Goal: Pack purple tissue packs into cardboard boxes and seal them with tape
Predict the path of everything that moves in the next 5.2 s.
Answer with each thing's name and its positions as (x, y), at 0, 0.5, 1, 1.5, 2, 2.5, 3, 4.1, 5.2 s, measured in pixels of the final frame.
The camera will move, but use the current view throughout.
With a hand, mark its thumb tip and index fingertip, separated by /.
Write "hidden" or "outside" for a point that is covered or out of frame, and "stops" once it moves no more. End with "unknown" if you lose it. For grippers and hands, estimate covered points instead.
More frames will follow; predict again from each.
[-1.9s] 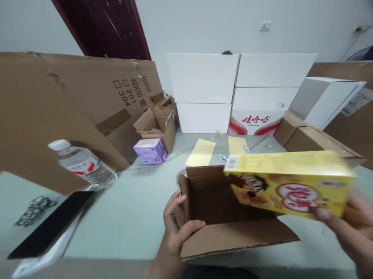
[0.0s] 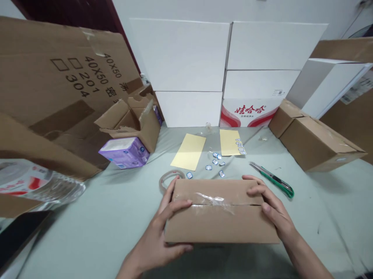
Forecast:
brown cardboard box: (220, 211) (176, 216) (183, 217) (189, 220) (233, 204) (232, 204) (232, 203) (222, 219) (222, 219)
clear tape roll: (171, 182) (171, 182) (171, 182) (171, 182) (171, 182) (171, 182) (161, 176) (220, 184) (205, 189)
left hand: (192, 245)/(190, 205) (147, 249)/(148, 214) (156, 246)/(154, 213) (159, 251)/(159, 217) (193, 251)/(191, 198) (158, 195)/(167, 192) (152, 199)/(159, 193) (222, 213)/(229, 183) (204, 195)/(198, 176)
right hand: (263, 202)/(248, 196) (232, 209)/(227, 190) (237, 202)/(232, 203) (222, 164)/(224, 159) (259, 191)/(248, 180) unknown

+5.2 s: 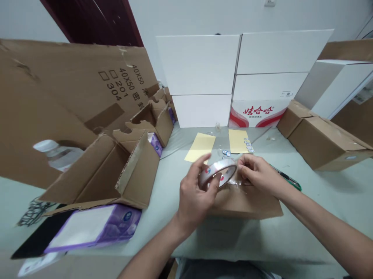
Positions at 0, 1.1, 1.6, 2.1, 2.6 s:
brown cardboard box: (245, 198) (243, 196) (243, 196) (239, 190) (239, 190)
clear tape roll: (218, 174) (219, 177) (208, 185) (203, 187) (202, 185)
green utility knife: (288, 179) (288, 179) (288, 179) (281, 173) (273, 195)
left hand: (218, 175)/(214, 161) (220, 175)/(218, 165) (211, 179)/(208, 170) (195, 186)/(197, 182) (196, 183)/(197, 179)
right hand: (237, 165)/(240, 170) (233, 174)/(236, 176) (222, 178)/(231, 167) (284, 181)/(286, 176) (289, 212)/(280, 192)

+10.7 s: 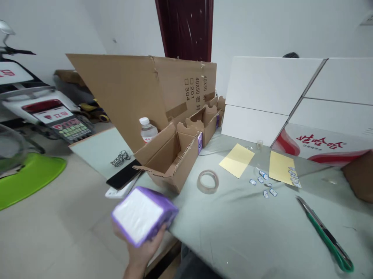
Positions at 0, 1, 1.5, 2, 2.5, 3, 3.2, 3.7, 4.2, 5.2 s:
clear tape roll: (207, 182) (207, 182) (207, 182) (207, 182) (207, 182) (207, 182) (207, 182) (207, 182) (210, 181) (270, 181)
purple tissue pack: hidden (329, 223) (323, 196) (347, 216) (268, 209) hidden hidden hidden hidden hidden
brown cardboard box: (169, 157) (169, 157) (208, 178) (261, 205) (276, 209) (274, 207) (272, 206) (273, 211) (277, 215) (284, 208)

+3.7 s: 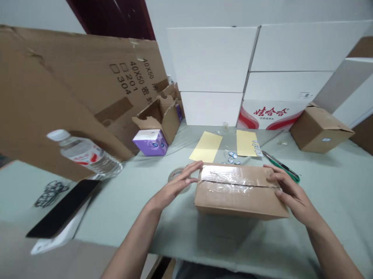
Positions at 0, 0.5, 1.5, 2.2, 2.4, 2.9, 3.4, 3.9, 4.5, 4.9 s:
clear tape roll: (177, 177) (180, 181) (228, 166) (230, 169) (232, 168) (238, 153) (224, 161) (225, 162) (235, 167) (231, 165)
brown cardboard box: (239, 191) (245, 192) (236, 196) (236, 196) (236, 196) (236, 196) (236, 196) (236, 196) (231, 194) (233, 195)
left hand: (188, 178)/(202, 165) (170, 189)/(176, 190) (221, 184)/(231, 183) (220, 187)/(230, 188) (220, 186)/(230, 185) (225, 162)/(234, 155) (219, 145)/(219, 147) (231, 146)/(225, 151) (242, 161)/(236, 161) (223, 161)/(222, 163)
right hand: (273, 187)/(267, 181) (276, 187)/(270, 180) (239, 177)/(246, 158) (253, 169)/(250, 169) (257, 167)/(254, 172) (268, 162)/(267, 168) (265, 180)/(265, 185) (256, 186)/(251, 191) (248, 199)/(241, 192) (236, 223)/(232, 185)

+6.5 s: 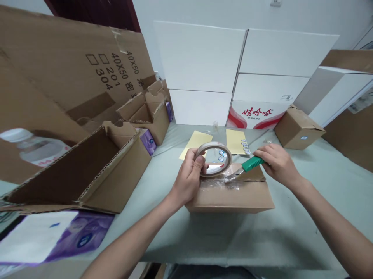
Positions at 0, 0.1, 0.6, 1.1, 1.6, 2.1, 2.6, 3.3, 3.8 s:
clear tape roll: (213, 160) (213, 159) (175, 149) (178, 179) (178, 179) hidden hidden hidden hidden
green utility knife: (248, 166) (245, 164) (257, 153) (265, 170) (266, 168) (271, 173) stops
brown cardboard box: (230, 190) (230, 190) (230, 190) (230, 190) (229, 193) (201, 216) (202, 214) (213, 203) (213, 191)
left hand: (203, 153)/(205, 156) (202, 153)/(204, 155) (166, 143)/(171, 146) (180, 168)/(179, 156) (220, 218)/(243, 173) (158, 230)/(196, 172) (157, 212)/(194, 166) (191, 215)/(215, 159) (205, 208)/(220, 158)
right hand: (261, 156)/(251, 156) (255, 155)/(248, 155) (259, 155)/(254, 152) (272, 179)/(270, 174) (267, 173)/(266, 168) (237, 160)/(238, 154) (226, 159)/(227, 156) (234, 154)/(235, 151) (250, 184)/(247, 184)

